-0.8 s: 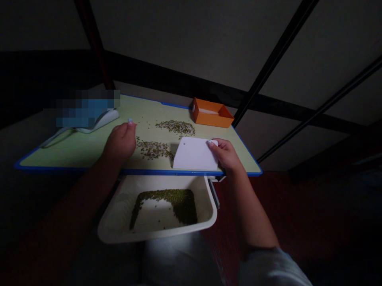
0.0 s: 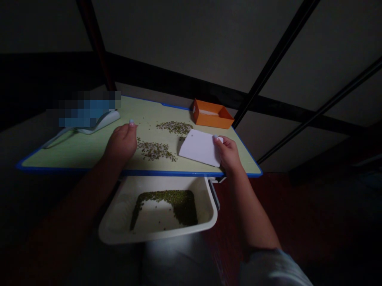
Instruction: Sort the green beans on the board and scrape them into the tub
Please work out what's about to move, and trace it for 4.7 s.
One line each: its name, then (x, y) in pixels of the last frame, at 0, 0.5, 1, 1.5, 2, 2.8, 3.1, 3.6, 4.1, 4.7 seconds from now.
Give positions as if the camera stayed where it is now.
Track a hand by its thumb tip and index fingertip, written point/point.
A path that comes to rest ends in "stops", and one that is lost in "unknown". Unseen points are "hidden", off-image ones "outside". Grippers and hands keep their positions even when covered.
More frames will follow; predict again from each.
right hand: (212, 136)/(215, 145) (209, 139)/(213, 148) (208, 140)/(213, 149) (207, 143)/(211, 151) (212, 139)/(215, 148) (209, 140)/(212, 149) stops

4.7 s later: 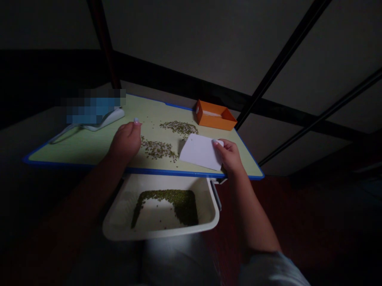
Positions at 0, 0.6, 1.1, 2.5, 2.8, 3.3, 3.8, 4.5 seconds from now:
white plastic scraper: (201, 151) (198, 150) (198, 152) (195, 151) (195, 151) (193, 151) (189, 155) (188, 155)
right hand: (212, 141)/(216, 150) (210, 142)/(213, 151) (210, 142)/(213, 151) (207, 143)/(210, 151) (207, 144)/(209, 151) (204, 143)/(207, 150) (199, 148)/(205, 155) (201, 144)/(206, 154)

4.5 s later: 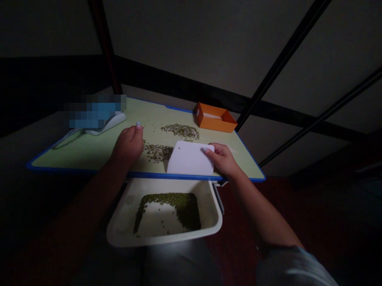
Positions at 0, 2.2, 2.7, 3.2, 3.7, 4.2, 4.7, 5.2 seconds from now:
white plastic scraper: (191, 158) (194, 153) (217, 146) (197, 143) (190, 147) (198, 146) (199, 152) (201, 154)
right hand: (203, 148)/(208, 157) (198, 167)/(193, 156) (221, 156)/(217, 150) (205, 134)/(208, 138) (196, 135)/(199, 139) (205, 135)/(208, 140) (206, 140)/(208, 144) (207, 141)/(210, 146)

